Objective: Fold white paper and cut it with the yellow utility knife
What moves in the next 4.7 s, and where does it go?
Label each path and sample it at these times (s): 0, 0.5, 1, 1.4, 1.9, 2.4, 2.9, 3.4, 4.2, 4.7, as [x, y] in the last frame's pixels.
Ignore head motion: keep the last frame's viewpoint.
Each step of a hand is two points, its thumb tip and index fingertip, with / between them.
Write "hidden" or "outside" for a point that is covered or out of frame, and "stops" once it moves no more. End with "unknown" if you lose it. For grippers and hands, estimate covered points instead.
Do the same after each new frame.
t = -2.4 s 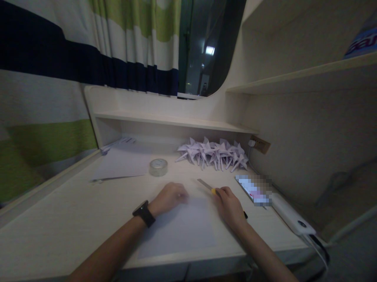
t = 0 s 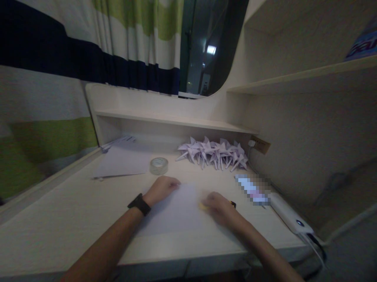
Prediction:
yellow utility knife: [204, 206] [201, 207] [202, 214] [203, 218] [203, 219] [203, 221] [203, 223] [202, 225] [203, 223] [199, 221]
left hand: [177, 186]/[180, 187] [185, 207]/[191, 197] [186, 209]/[189, 195] [184, 203]/[185, 192] [185, 206]/[185, 193] [185, 206]/[186, 193] unknown
right hand: [209, 208]/[202, 205] [204, 208]/[197, 205] [206, 216]/[199, 212] [206, 220]/[199, 217] [206, 221]/[199, 218] [206, 222]/[199, 218] [204, 225]/[200, 224] [204, 228]/[200, 227] [203, 226]/[198, 224] [200, 224]/[194, 221]

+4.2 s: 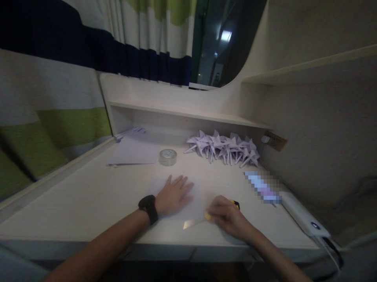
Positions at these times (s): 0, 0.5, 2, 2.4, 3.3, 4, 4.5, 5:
white paper sheet: [179, 202] [178, 199] [178, 199] [176, 199] stops
left hand: [192, 198]/[194, 185] [184, 190]/[192, 179] [191, 184]/[202, 171] [189, 186]/[194, 176] [171, 178]/[177, 176] [174, 181]/[183, 174] [174, 182]/[184, 176] [180, 177]/[174, 182]

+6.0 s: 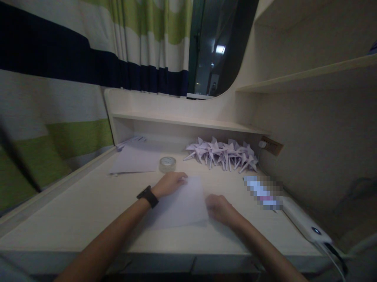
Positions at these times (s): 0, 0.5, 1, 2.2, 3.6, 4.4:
yellow utility knife: [210, 212] [205, 217] [200, 221] [195, 225] [190, 226] [190, 229]
left hand: [186, 181]/[188, 180] [181, 189]/[184, 184] [176, 204]/[182, 193] [178, 213]/[181, 192] [179, 217]/[187, 199] [179, 212]/[187, 200]
right hand: [206, 210]/[206, 215] [206, 213]/[201, 216] [200, 222]/[202, 226] [200, 225]/[197, 225] [196, 227]/[192, 228] [197, 229]/[190, 232]

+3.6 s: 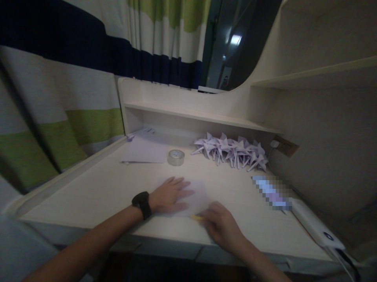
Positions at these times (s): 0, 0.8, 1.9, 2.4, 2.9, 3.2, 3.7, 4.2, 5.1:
yellow utility knife: [199, 218] [199, 221] [226, 211] [243, 197] [245, 199] [244, 197] [256, 208] stops
white paper sheet: [184, 199] [184, 200] [182, 198] [177, 196] [169, 191] [166, 187] [162, 185] [163, 190] [195, 167]
white paper half-sheet: hidden hidden hidden hidden hidden hidden hidden [144, 169] [138, 185]
left hand: [187, 208]/[195, 192] [187, 204]/[195, 193] [187, 206]/[189, 189] [193, 227]/[198, 208] [173, 205]/[179, 205] [166, 193]/[162, 202] [150, 191]/[145, 198] [124, 170]/[124, 168] [184, 154]/[187, 150]
right hand: [204, 220]/[199, 220] [205, 222]/[198, 224] [227, 215]/[220, 205] [246, 200]/[242, 196] [248, 202]/[247, 202] [243, 200]/[242, 198] [186, 191]/[185, 170] [183, 188]/[173, 183] [216, 158]/[206, 162]

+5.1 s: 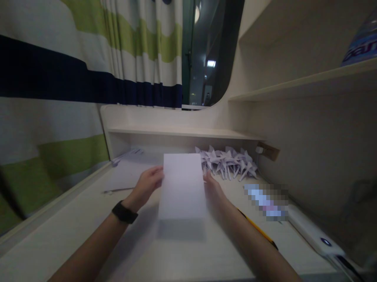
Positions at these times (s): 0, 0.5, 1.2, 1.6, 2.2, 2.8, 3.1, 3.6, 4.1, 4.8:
white paper sheet: [183, 186] [189, 196] [194, 187] [197, 182] [195, 185] [184, 192] [185, 192] [181, 186] [196, 221] [185, 194]
left hand: [169, 175]/[172, 170] [178, 189]/[177, 192] [179, 202]/[179, 198] [178, 209]/[182, 200] [179, 204]/[174, 205] [174, 186]/[175, 190] [173, 184]/[175, 187] [163, 177]/[162, 175] [172, 186]/[177, 189] [174, 184]/[176, 185]
right hand: [204, 174]/[195, 179] [198, 184]/[196, 187] [207, 177]/[204, 179] [212, 174]/[207, 174] [210, 175]/[205, 176] [196, 187]/[193, 186] [193, 193]/[192, 190] [199, 190]/[197, 184] [205, 190]/[203, 188] [195, 192]/[194, 187]

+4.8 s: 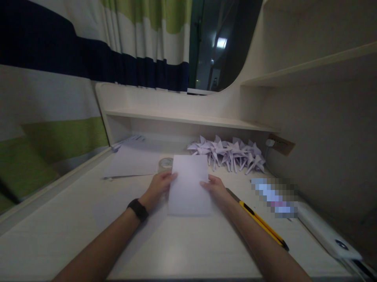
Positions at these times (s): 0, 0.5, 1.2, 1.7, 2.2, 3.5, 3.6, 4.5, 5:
white paper sheet: [190, 185] [196, 195] [200, 198] [193, 196] [187, 196] [188, 192] [189, 196] [196, 208] [196, 208]
left hand: [178, 175]/[180, 176] [175, 177]/[174, 180] [172, 181]/[175, 177] [173, 172]/[170, 173] [180, 178]/[178, 183] [179, 175]/[175, 179] [182, 178]/[179, 180] [191, 190]/[194, 178] [189, 188]/[192, 179]
right hand: [200, 184]/[198, 178] [205, 186]/[201, 185] [209, 187]/[203, 182] [204, 185]/[198, 176] [197, 192]/[193, 175] [198, 191]/[194, 178] [202, 189]/[197, 172] [204, 175]/[206, 168] [195, 181]/[200, 174]

